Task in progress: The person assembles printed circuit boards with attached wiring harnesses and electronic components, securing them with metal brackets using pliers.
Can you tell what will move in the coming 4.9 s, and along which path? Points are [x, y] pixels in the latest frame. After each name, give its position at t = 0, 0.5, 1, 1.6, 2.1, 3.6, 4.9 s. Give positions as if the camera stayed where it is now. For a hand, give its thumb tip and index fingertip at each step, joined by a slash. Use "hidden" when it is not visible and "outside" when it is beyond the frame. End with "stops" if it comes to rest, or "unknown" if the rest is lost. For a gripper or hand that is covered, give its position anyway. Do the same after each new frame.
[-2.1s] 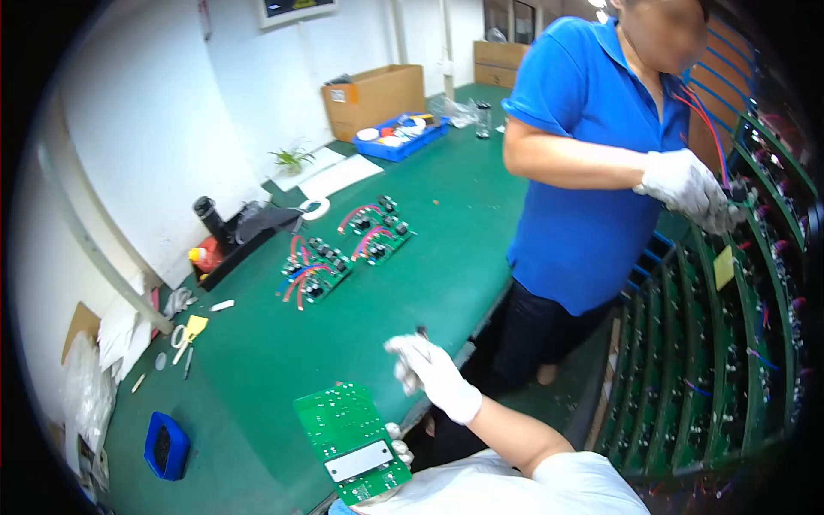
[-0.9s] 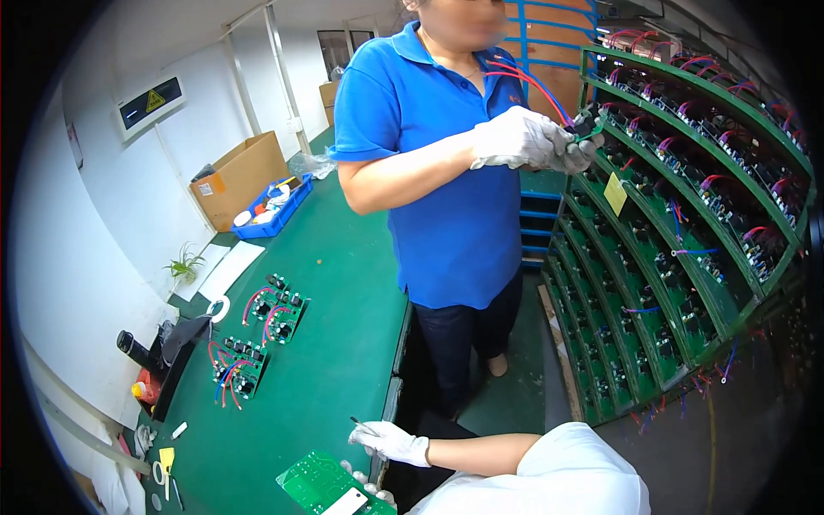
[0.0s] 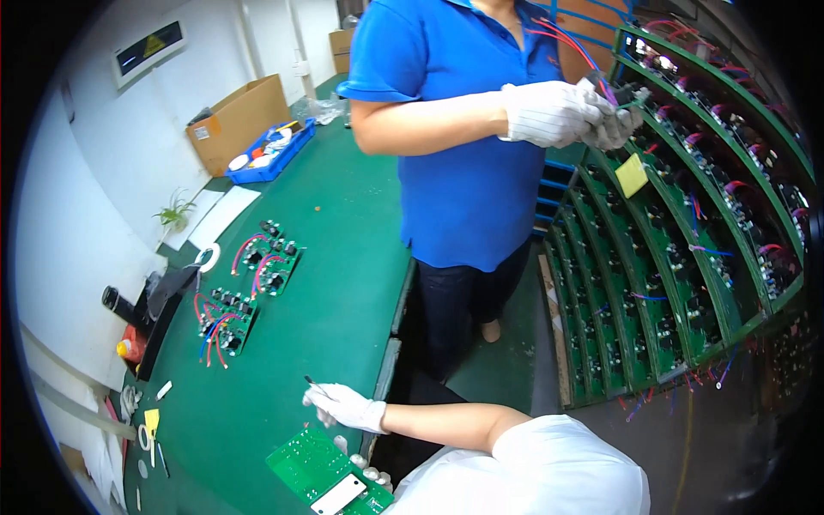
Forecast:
green circuit board with red and blue wires: [324, 476] [353, 459] [373, 455] [366, 458] [373, 463] stops
small flat metal blade: [315, 386] [343, 371] [350, 373] [342, 374] [348, 380] [352, 382] [360, 404]
left hand: [341, 415]/[363, 393] [375, 474]/[382, 452] [385, 478]/[392, 456] [374, 472]/[381, 451] [382, 475]/[388, 452] [377, 460]/[381, 436] [353, 468]/[370, 452]
right hand: [308, 394]/[308, 406] [325, 392]/[320, 401] [340, 409]/[332, 423] [336, 406]/[325, 422] [347, 410]/[334, 428] [351, 403]/[329, 422] [340, 432]/[334, 425]

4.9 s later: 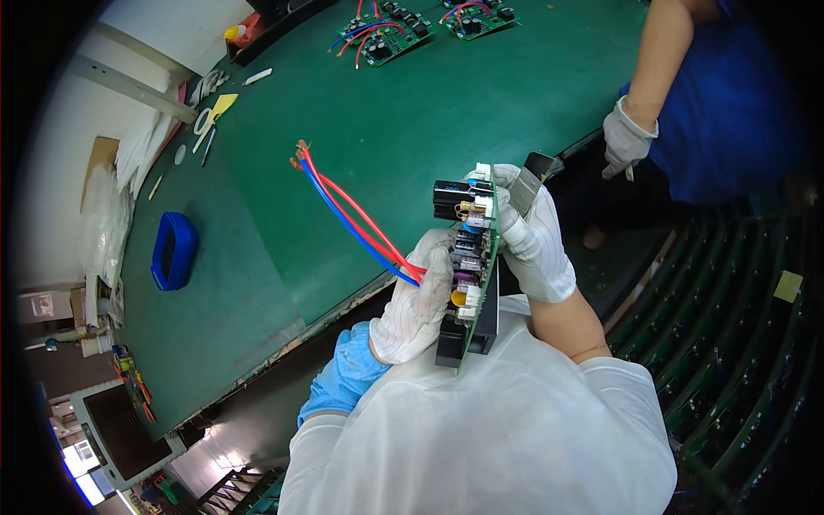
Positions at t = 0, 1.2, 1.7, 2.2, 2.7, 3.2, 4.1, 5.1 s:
green circuit board with red and blue wires: [476, 264] [512, 263] [523, 255] [513, 253] [446, 254] [426, 257] [447, 256] [418, 252]
small flat metal blade: [530, 182] [557, 169] [568, 159] [552, 158] [493, 175] [520, 169] [522, 168] [531, 179]
left hand: [437, 248]/[465, 244] [476, 267]/[469, 244] [484, 272]/[474, 254] [477, 258]/[464, 247] [427, 252]/[469, 233] [428, 251]/[496, 257] [447, 254]/[503, 255] [398, 237]/[477, 260]
right hand: [485, 193]/[468, 183] [509, 184]/[486, 179] [507, 171]/[488, 171] [505, 179]/[488, 178] [450, 196]/[469, 187] [480, 206]/[463, 173] [485, 212]/[473, 179] [487, 180]/[465, 189]

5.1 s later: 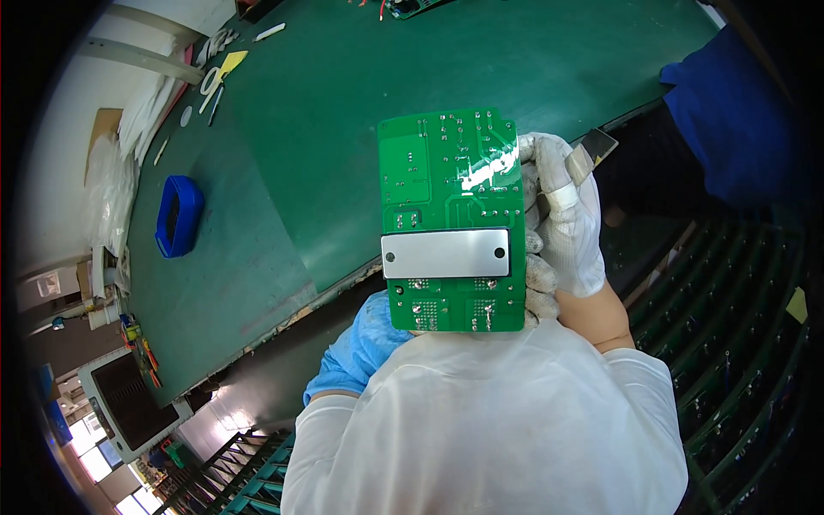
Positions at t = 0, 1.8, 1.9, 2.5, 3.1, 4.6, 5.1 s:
green circuit board with red and blue wires: [452, 221] [380, 178] [384, 178] [363, 178] [366, 177] [386, 182] [393, 185]
small flat metal blade: [588, 154] [528, 236] [526, 218] [483, 196] [480, 191] [494, 194] [530, 208]
left hand: [428, 203]/[515, 236] [361, 193]/[430, 147] [366, 186]/[429, 150] [368, 174]/[419, 142] [421, 186]/[433, 146] [413, 190]/[437, 150] [444, 202]/[476, 171]
right hand: [541, 148]/[511, 155] [493, 229]/[494, 242] [503, 217]/[499, 239] [485, 209]/[495, 211] [483, 205]/[493, 207] [499, 207]/[505, 205] [528, 197]/[516, 209]

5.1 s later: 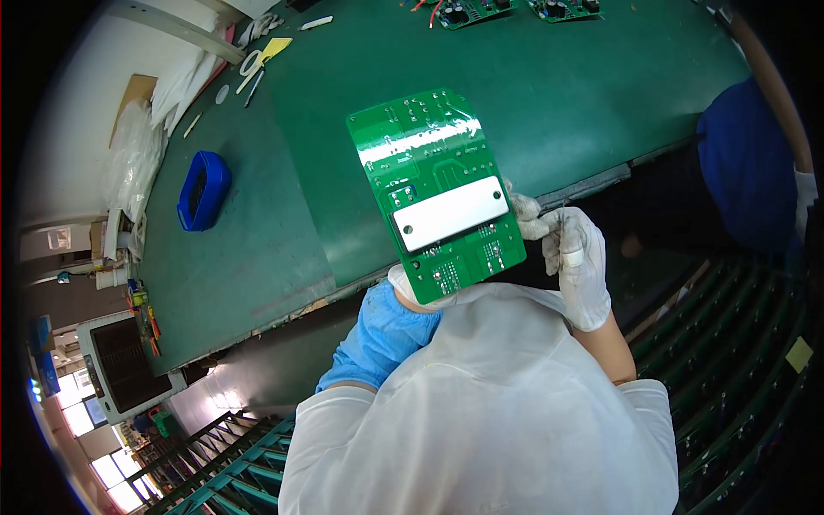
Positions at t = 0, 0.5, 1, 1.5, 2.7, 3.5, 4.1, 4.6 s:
green circuit board with red and blue wires: [436, 193] [482, 199] [552, 211] [552, 215] [602, 135] [616, 118] stops
green circuit board with red and blue wires: [475, 12] [475, 12] [475, 12] [475, 12] [475, 12] [478, 7] [446, 50] [423, 151]
small flat metal blade: [559, 232] [572, 236] [634, 242] [649, 243] [658, 253] hidden hidden hidden
left hand: [484, 216]/[515, 190] [472, 191]/[497, 192] [516, 207]/[511, 192] [516, 219]/[512, 209] [600, 94]/[588, 125] outside [403, 4]/[427, 10] [395, 106]/[402, 102]
right hand: [559, 221]/[544, 230] [591, 214]/[553, 207] [617, 242]/[592, 187] [632, 226]/[612, 197] [642, 234]/[629, 227] [616, 220]/[601, 219] [597, 226]/[582, 223] [574, 239]/[564, 235]

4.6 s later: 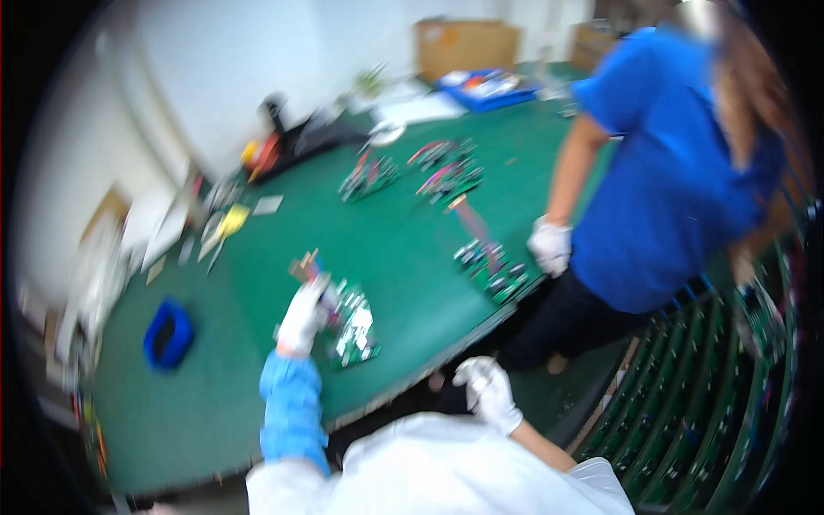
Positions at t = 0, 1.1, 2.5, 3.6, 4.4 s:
green circuit board with red and blue wires: [349, 327] [354, 332] [420, 353] stops
small flat metal blade: hidden [476, 358] [482, 311] hidden [477, 308]
left hand: [325, 292]/[330, 289] [341, 331]/[333, 334] [384, 347]/[385, 324] [378, 355]/[379, 329] [372, 354]/[373, 326]
right hand: [470, 370]/[463, 370] [455, 361]/[448, 369] [465, 314]/[439, 315] unknown

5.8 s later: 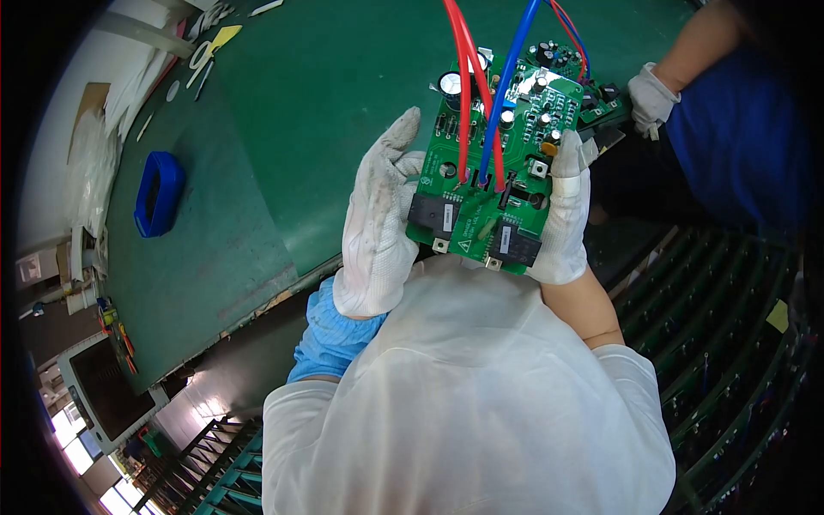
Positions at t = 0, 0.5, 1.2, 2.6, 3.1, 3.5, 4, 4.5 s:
green circuit board with red and blue wires: [496, 171] [498, 174] [502, 173] [512, 191] [462, 166] [440, 158] [446, 153] [445, 161]
small flat metal blade: [601, 143] [604, 143] [610, 153] [613, 185] [554, 176] [517, 192] [491, 181] [473, 177]
left hand: [375, 164]/[405, 119] [387, 169]/[407, 121] [379, 182]/[406, 123] [417, 209]/[448, 145] [434, 223]/[398, 152] [418, 209]/[380, 147] [427, 183]/[400, 138] [429, 178]/[418, 145]
right hand: [563, 136]/[519, 116] [576, 134]/[521, 116] [574, 142]/[528, 117] [581, 167]/[534, 137] [543, 186]/[545, 145] [516, 211]/[536, 185] [508, 194]/[508, 184] [488, 192]/[491, 186]

